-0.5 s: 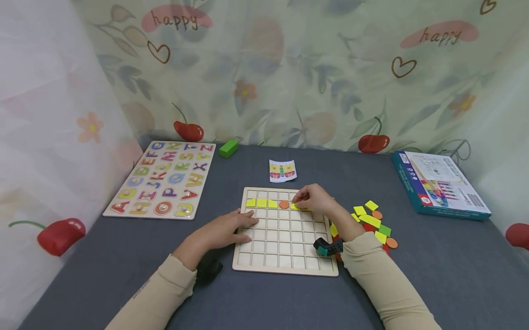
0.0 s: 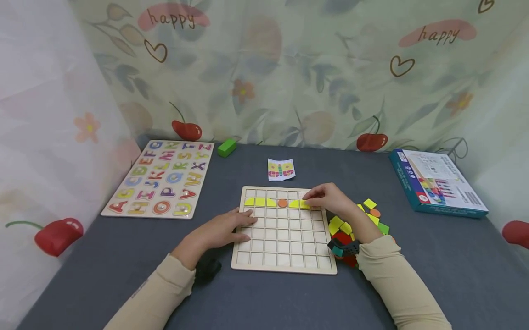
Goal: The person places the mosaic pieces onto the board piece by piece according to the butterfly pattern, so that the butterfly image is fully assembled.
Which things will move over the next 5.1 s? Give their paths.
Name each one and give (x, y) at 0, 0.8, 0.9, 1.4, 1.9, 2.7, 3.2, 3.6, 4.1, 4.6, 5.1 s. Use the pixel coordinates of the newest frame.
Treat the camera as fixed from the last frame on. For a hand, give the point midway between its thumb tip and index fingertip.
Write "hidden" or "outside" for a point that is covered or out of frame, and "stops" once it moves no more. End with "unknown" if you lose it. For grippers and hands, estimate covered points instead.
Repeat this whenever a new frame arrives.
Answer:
yellow mosaic tile: (334, 227) (333, 227) (333, 228) (334, 229) (334, 230) (324, 210) (314, 201) stops
right hand: (303, 200) (330, 219) (329, 222) (330, 226) (332, 227) (321, 206) (313, 198) (314, 200) (315, 202) (320, 207) (334, 219)

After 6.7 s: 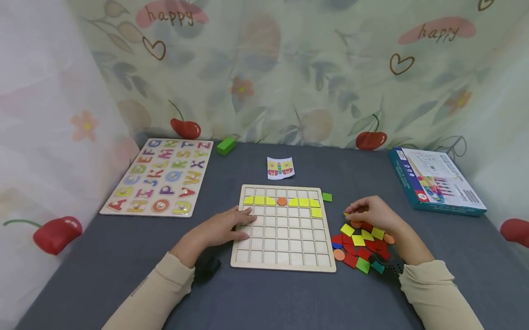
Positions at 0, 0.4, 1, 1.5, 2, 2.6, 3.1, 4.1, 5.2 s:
orange round tile: (356, 224) (356, 223) (353, 222) (312, 209) (305, 212) stops
yellow square tile: (347, 230) (347, 230) (347, 230) (347, 230) (347, 230) (347, 230) (346, 229) (298, 210) (293, 212)
right hand: (342, 214) (350, 220) (345, 219) (309, 204) (303, 208) (332, 213) (342, 228) (299, 204) (326, 194)

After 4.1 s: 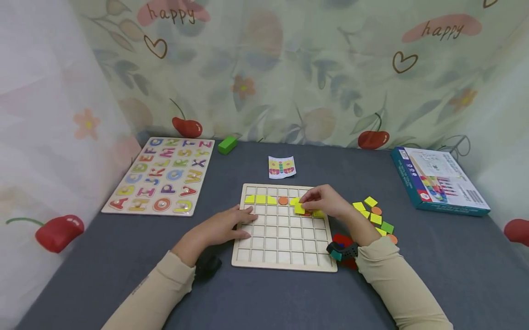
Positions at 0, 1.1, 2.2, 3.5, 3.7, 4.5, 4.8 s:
green square tile: hidden (329, 195) (285, 208) stops
yellow square tile: (351, 212) (351, 212) (351, 212) (351, 212) (350, 212) (333, 207) (309, 200)
right hand: (300, 203) (327, 194) (287, 202) (338, 205) (347, 208) (332, 203) (309, 196)

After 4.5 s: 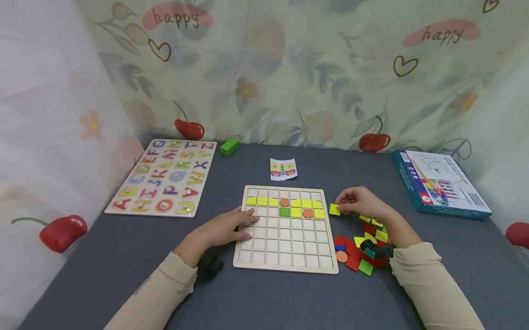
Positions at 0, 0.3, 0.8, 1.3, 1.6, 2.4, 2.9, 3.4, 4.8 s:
yellow square tile: (335, 209) (311, 202) (274, 207) (273, 211) stops
orange round tile: (377, 213) (377, 213) (377, 213) (377, 213) (377, 213) (377, 212) (378, 214) (351, 203) (262, 210)
right hand: (333, 205) (311, 198) (277, 203) (276, 208) (296, 205) (368, 205) (370, 210) (348, 199) (263, 208)

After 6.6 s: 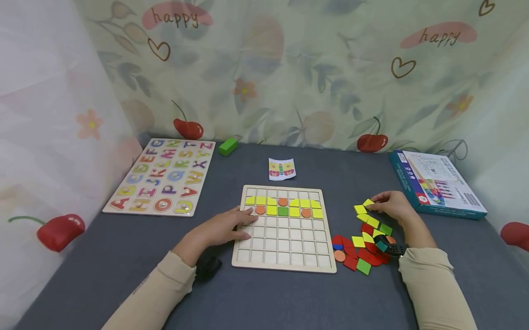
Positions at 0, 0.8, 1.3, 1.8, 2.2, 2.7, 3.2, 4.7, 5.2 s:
yellow square tile: (368, 204) (313, 191) (259, 203) (248, 209) stops
yellow curved mosaic tile: (364, 217) (364, 217) (364, 217) (364, 217) (364, 217) (364, 218) (364, 219) (298, 203) (264, 217)
left hand: (255, 225) (252, 239) unknown
right hand: (364, 202) (312, 187) (261, 199) (250, 205) (260, 207) (314, 204) (356, 208) (299, 202) (264, 212)

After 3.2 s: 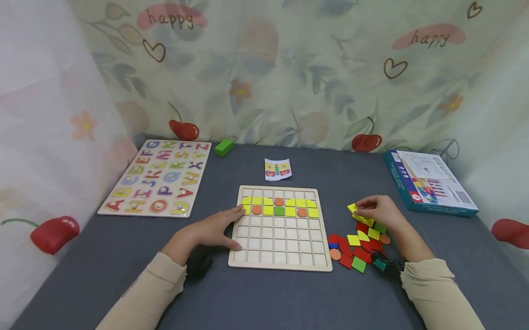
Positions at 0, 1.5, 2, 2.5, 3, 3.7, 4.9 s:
yellow curved mosaic tile: (359, 217) (294, 203) (260, 216) (246, 220) stops
right hand: (351, 207) (295, 202) (260, 212) (248, 216) (247, 219) (285, 210) (349, 235)

